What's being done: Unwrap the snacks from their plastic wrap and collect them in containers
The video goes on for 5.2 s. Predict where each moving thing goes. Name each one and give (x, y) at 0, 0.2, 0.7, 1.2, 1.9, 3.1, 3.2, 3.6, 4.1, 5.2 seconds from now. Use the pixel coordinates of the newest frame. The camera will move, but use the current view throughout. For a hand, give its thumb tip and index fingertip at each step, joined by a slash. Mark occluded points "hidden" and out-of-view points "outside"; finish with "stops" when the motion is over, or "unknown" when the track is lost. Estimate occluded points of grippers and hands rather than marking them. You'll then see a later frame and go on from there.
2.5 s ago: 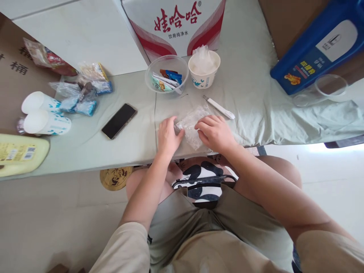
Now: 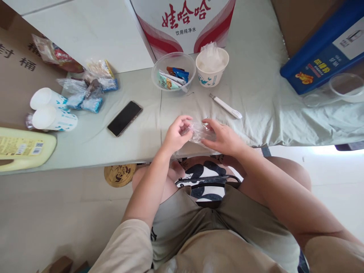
small clear plastic wrap: (198, 132) (200, 126) (201, 125) (202, 140) (181, 108) hidden hidden hidden (196, 47) (196, 47)
white paper cup with blue print: (211, 68) (211, 68) (211, 68) (211, 68) (211, 68) (214, 68) (214, 68) (212, 69) (212, 69) (237, 58)
left hand: (192, 130)/(190, 119) (190, 124)/(185, 112) (200, 127)/(199, 124) (192, 119)/(196, 133) (186, 110)/(178, 110) unknown
right hand: (203, 140)/(200, 127) (203, 133)/(204, 134) (202, 128)/(204, 128) (210, 120)/(213, 132) (207, 110)/(203, 105) (198, 132)/(190, 133) (198, 131)/(190, 132) (204, 124)/(198, 128) (216, 111)/(211, 111) (225, 86)/(231, 94)

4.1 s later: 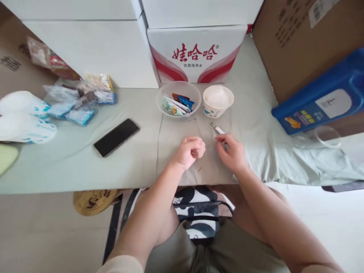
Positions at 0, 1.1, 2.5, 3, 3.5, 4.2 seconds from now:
white paper cup with blue print: (217, 102) (242, 95) hidden hidden hidden hidden
white paper cup with blue print: (26, 129) (26, 129) (26, 129) (26, 129) (46, 124) (208, 105)
left hand: (205, 148)/(189, 149) (199, 144)/(185, 147) (174, 141)/(164, 148) unknown
right hand: (221, 142)/(216, 140) (230, 118)/(234, 125) (195, 102)/(194, 100) (73, 143)/(74, 145) (69, 135)/(76, 140) (211, 113)/(208, 98)

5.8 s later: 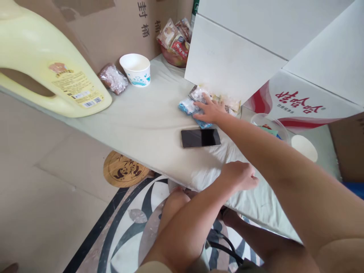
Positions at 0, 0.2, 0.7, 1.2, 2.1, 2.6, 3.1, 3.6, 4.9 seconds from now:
yellow snack packet: (230, 104) (231, 100) (233, 96) (249, 115) (292, 163) (300, 175) (292, 170) (278, 163) (283, 170)
large clear plastic wrap: (229, 102) (229, 99) (231, 96) (248, 115) (292, 166) (298, 178) (291, 173) (278, 165) (282, 170)
white utility knife: (295, 188) (295, 188) (295, 188) (295, 188) (295, 188) (295, 188) (293, 183) (292, 177) (290, 177)
pile of wrapped blue and brown snacks: (200, 107) (208, 105) stops
right hand: (193, 115)/(194, 104) (224, 100)/(222, 95) (231, 105)/(239, 94) unknown

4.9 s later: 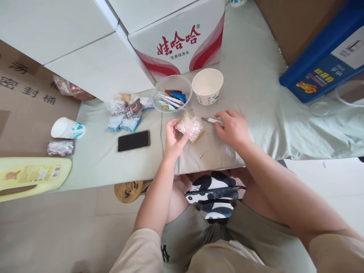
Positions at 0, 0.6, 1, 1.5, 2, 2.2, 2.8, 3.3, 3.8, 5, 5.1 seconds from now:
yellow snack packet: (191, 127) (196, 130) (200, 128) (198, 125) (200, 125) (197, 127) (200, 131) (195, 134) (213, 109) (176, 83) (176, 83)
large clear plastic wrap: (190, 127) (188, 129) (191, 128) (190, 124) (189, 124) (188, 128) (196, 145) (187, 142) (184, 150) (188, 153) (188, 154)
white utility knife: (216, 121) (218, 129) stops
left hand: (189, 133)/(178, 122) (174, 130)/(172, 126) (169, 132)/(166, 126) (181, 131)/(179, 130) (170, 130)/(170, 134) (167, 133)/(168, 136) (186, 138)/(181, 126) (183, 132)/(183, 135) (159, 132)/(159, 136) (157, 129)/(158, 129) (158, 129)/(159, 129)
right hand: (218, 123)/(215, 120) (210, 129)/(205, 128) (223, 120)/(216, 118) (214, 125)/(209, 117) (216, 125)/(208, 124) (212, 131)/(206, 133) (212, 138)/(212, 134) (197, 148)/(189, 128) (200, 119)/(204, 105) (207, 157)/(203, 148) (208, 158)/(203, 149)

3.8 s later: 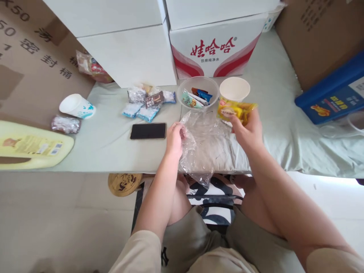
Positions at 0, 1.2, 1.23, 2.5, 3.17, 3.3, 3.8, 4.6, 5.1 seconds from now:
yellow snack packet: (236, 111) (202, 82) stops
large clear plastic wrap: (203, 146) (205, 150) (205, 150) (226, 173) (226, 147) (225, 147) (212, 147) (215, 145) (212, 136)
left hand: (182, 124)/(181, 128) (179, 121)/(179, 122) (180, 121)/(180, 122) (212, 141)/(205, 139) (201, 132)/(199, 130) (196, 127)/(192, 125) (189, 123)/(186, 121) (199, 137)/(199, 132) (203, 155)/(209, 157)
right hand: (228, 117)/(230, 106) (224, 156)/(218, 148) (224, 157)/(218, 148) (246, 125)/(235, 131) (258, 116)/(254, 118) (258, 117)/(254, 119) (236, 154)/(232, 147) (227, 168)/(216, 152) (227, 175)/(214, 156)

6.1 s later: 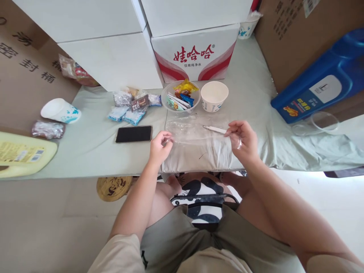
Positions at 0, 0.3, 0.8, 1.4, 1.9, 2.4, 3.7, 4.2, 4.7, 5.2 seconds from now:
large clear plastic wrap: (197, 130) (194, 137) (198, 132) (197, 137) (198, 138) (199, 138) (200, 138) (201, 142) (193, 154) (192, 165)
white utility knife: (217, 130) (217, 130) (217, 130) (217, 130) (217, 130) (217, 130) (217, 130) (221, 130) (226, 134) (226, 134)
left hand: (172, 142)/(172, 136) (168, 134)/(162, 131) (167, 129)/(162, 132) (168, 135)/(163, 129) (170, 137)/(171, 132) (171, 137)/(173, 130) (174, 137)/(173, 125) (174, 139)/(177, 131) (184, 152)/(184, 148) (179, 161)/(178, 156)
right hand: (230, 135)/(227, 128) (218, 142)/(217, 145) (233, 123)/(231, 124) (230, 128)/(226, 129) (230, 135)/(226, 121) (228, 135)/(227, 122) (231, 130)/(230, 120) (229, 135)/(225, 122) (206, 154)/(192, 137) (190, 163)/(181, 148)

